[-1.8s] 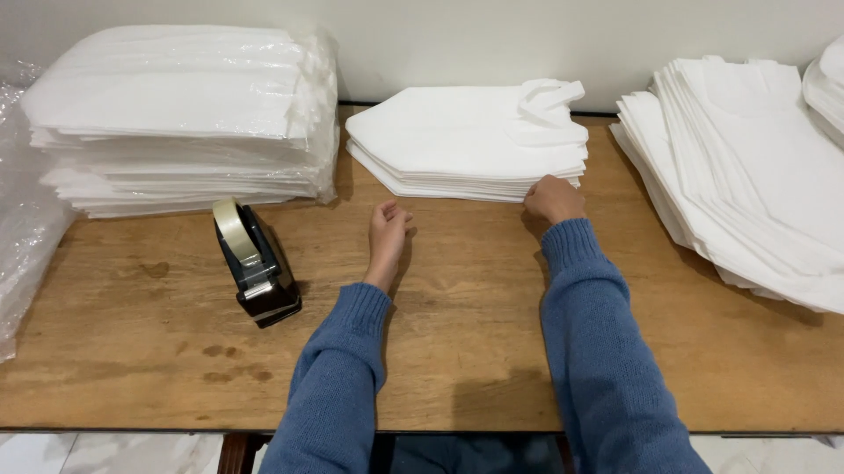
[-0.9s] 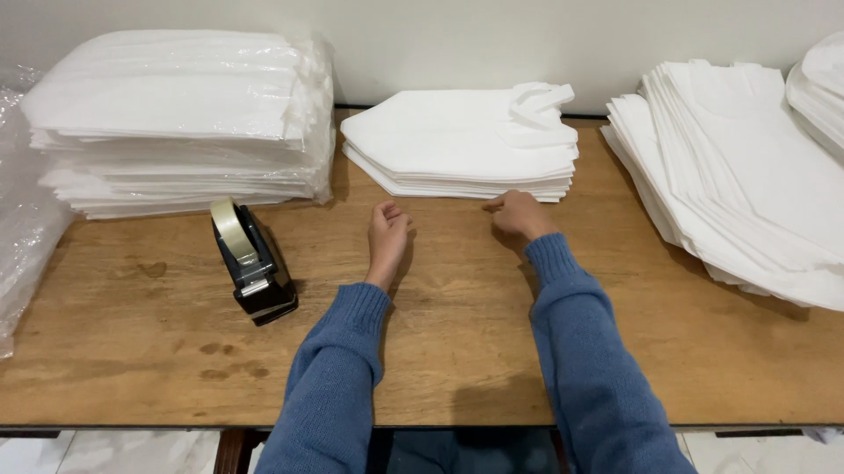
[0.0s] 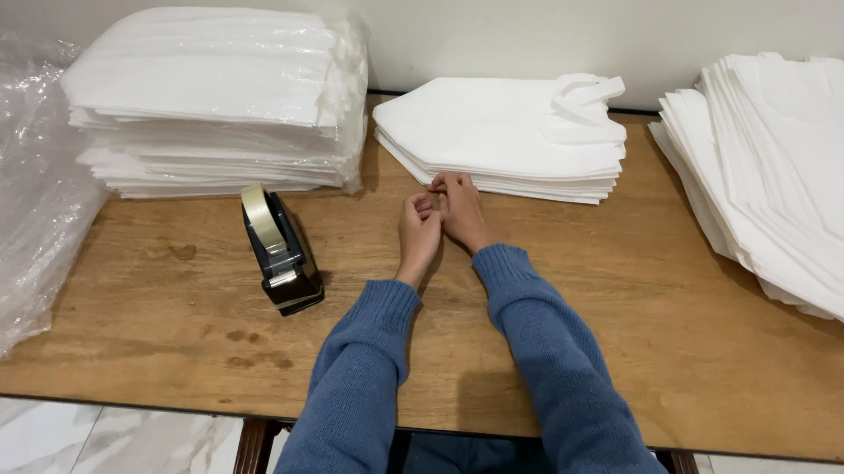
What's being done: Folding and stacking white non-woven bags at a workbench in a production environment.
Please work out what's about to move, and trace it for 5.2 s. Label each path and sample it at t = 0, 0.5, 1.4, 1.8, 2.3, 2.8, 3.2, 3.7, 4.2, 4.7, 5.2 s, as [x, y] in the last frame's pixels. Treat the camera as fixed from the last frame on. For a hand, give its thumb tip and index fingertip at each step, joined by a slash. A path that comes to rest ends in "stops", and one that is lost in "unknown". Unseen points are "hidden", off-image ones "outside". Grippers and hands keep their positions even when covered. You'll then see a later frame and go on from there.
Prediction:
white non-woven bag: [804, 155] [804, 155] [804, 155] [804, 155] [804, 155] [841, 233] [625, 187] [519, 292] [514, 282] [516, 288] [523, 295]
left hand: [438, 217]/[425, 196] [437, 220]/[424, 198] [464, 246]/[461, 213] [472, 245]/[469, 220] [662, 291]/[665, 257] [643, 295]/[647, 261] [606, 285]/[643, 272] [535, 353]/[546, 329] [505, 288]/[488, 256] [439, 250]/[419, 221] [646, 304]/[634, 265]
right hand: [443, 198]/[434, 187] [455, 200]/[450, 193] [521, 201]/[520, 202] [512, 226]/[514, 211] [793, 220]/outside [774, 256]/[789, 245] [674, 295]/[651, 269] [564, 365]/[559, 347] [531, 272]/[530, 250] [542, 274]/[546, 249] [724, 232]/[761, 204]

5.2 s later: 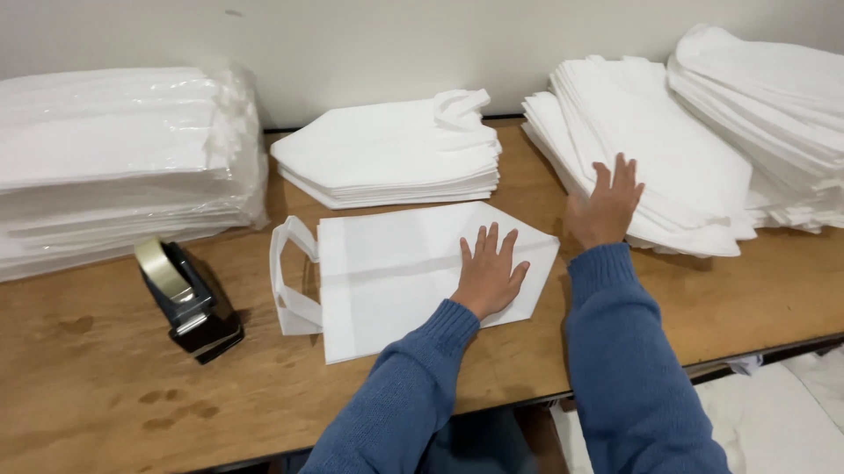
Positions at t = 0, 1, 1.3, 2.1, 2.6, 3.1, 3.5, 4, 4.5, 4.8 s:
white non-woven bag: [653, 142] [651, 228] [511, 203] [421, 272] stops
white non-woven bag: hidden [655, 136] [655, 136] [655, 136] [655, 136] [655, 136] [669, 189] [581, 144] [445, 231] [438, 232]
left hand: [526, 262]/[514, 233] [496, 276]/[488, 245] [414, 281]/[388, 248] [267, 234]/[243, 222] [474, 274]/[474, 247] [554, 240]/[546, 227] [546, 245]/[539, 233] [446, 268]/[435, 223] [359, 259]/[350, 239] [256, 249]/[229, 210]
right hand: [577, 194]/[596, 166] [573, 205]/[574, 186] [499, 244]/[474, 229] [436, 327]/[431, 326] [444, 285]/[450, 280] [594, 183]/[629, 157] [569, 225]/[611, 181] [606, 218]/[588, 175] [508, 264]/[497, 268] [503, 266]/[490, 271]

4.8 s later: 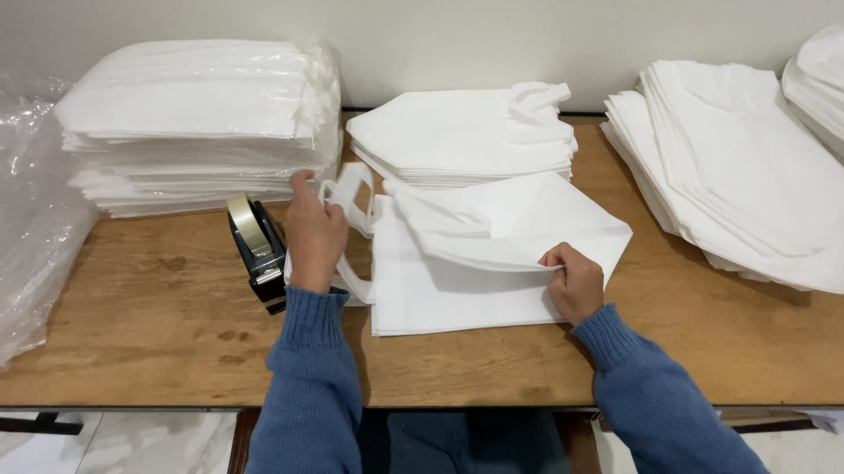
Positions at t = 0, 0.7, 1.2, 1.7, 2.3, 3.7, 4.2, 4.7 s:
white non-woven bag: [508, 224] [484, 255] [488, 257] [488, 257] [488, 257] hidden hidden hidden
white non-woven bag: [752, 151] [752, 151] [752, 151] [752, 151] [752, 224] [484, 259] [469, 261] [469, 261]
white non-woven bag: hidden hidden hidden hidden [792, 139] [792, 139] [792, 139] [789, 180]
left hand: [332, 216]/[313, 177] [493, 263]/[496, 230] [518, 283]/[523, 260] [613, 258]/[616, 234] [543, 251]/[535, 197] [386, 200]/[322, 169] [541, 262]/[540, 231] [569, 283]/[569, 254]
right hand: [566, 269]/[551, 272] [536, 309]/[520, 307] [526, 310]/[526, 291] [685, 198]/[730, 175] [691, 211]/[698, 178] [517, 321]/[500, 308] [566, 226]/[569, 215] [656, 204]/[713, 179]

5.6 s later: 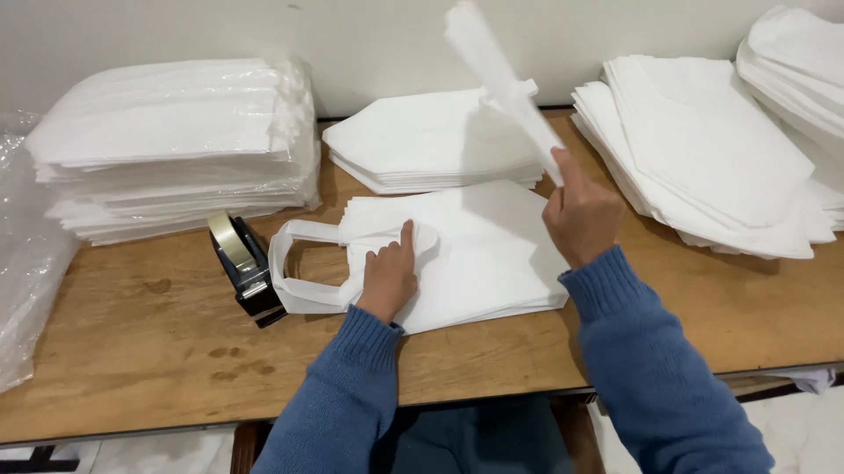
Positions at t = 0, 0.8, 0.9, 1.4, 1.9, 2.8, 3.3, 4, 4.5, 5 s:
white non-woven bag: [514, 99] [464, 262] [465, 254] [465, 254] [465, 254] [465, 254] [465, 254] hidden hidden hidden
white non-woven bag: [712, 136] [712, 136] [712, 136] [712, 136] [712, 136] [638, 142] [476, 218] [466, 255] [459, 253] [459, 253]
left hand: [408, 279]/[406, 226] [386, 244]/[364, 212] [425, 271]/[398, 241] [537, 265]/[518, 211] [567, 282]/[559, 248] [422, 299]/[382, 209] [391, 269]/[363, 209] [364, 245]/[331, 214] [538, 252]/[529, 196] [559, 275]/[557, 246]
right hand: [572, 190]/[557, 151] [517, 304]/[481, 290] [506, 313]/[476, 288] [528, 244]/[522, 218] [640, 181]/[675, 156] [662, 191]/[645, 144] [583, 229]/[546, 204] [523, 293]/[484, 289] [547, 245]/[538, 221] [646, 184]/[697, 179]

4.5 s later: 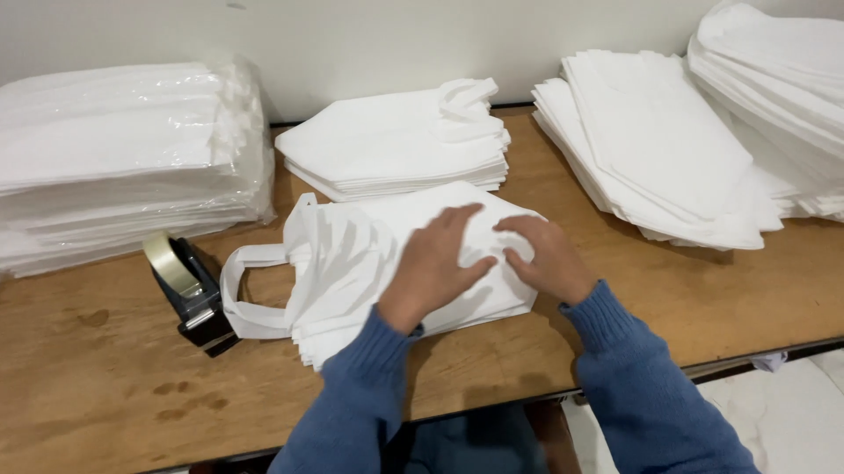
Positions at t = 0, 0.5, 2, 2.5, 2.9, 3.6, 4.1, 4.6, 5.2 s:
white non-woven bag: [659, 129] [669, 140] [449, 239] [422, 262] [422, 262] [422, 262] [422, 262] [422, 262] hidden
white non-woven bag: hidden hidden [650, 139] [650, 139] [650, 139] [662, 171] [566, 126] [433, 209] [418, 255]
left hand: [492, 263]/[481, 205] [521, 279]/[518, 249] [280, 256]/[214, 227] [391, 280]/[365, 238] [485, 312]/[483, 281] [521, 299]/[519, 269] [365, 320]/[332, 225] [279, 262]/[178, 238] [395, 295]/[367, 233]
right hand: [506, 251]/[496, 227] [601, 183]/[650, 174] [470, 274]/[434, 257] [423, 337]/[411, 303] [525, 228]/[528, 215] [587, 211]/[610, 159] [604, 195]/[587, 161] [521, 250]/[484, 236] [465, 306]/[441, 292]

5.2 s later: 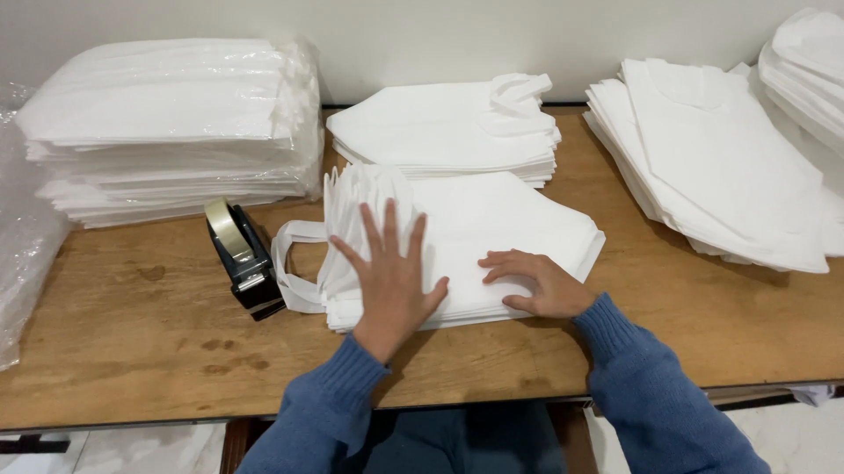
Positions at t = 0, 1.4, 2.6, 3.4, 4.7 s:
white non-woven bag: [725, 145] [577, 102] [505, 195] [472, 244] [472, 244]
white non-woven bag: hidden [729, 152] [729, 152] [729, 152] [649, 109]
left hand: [441, 280]/[422, 216] [416, 291]/[408, 211] [343, 238]/[332, 250] [513, 254]/[516, 229] [403, 274]/[419, 226]
right hand: [508, 299]/[484, 283] [594, 200]/[582, 167] [552, 249]/[541, 235] [503, 280]/[498, 262] [662, 191]/[654, 151]

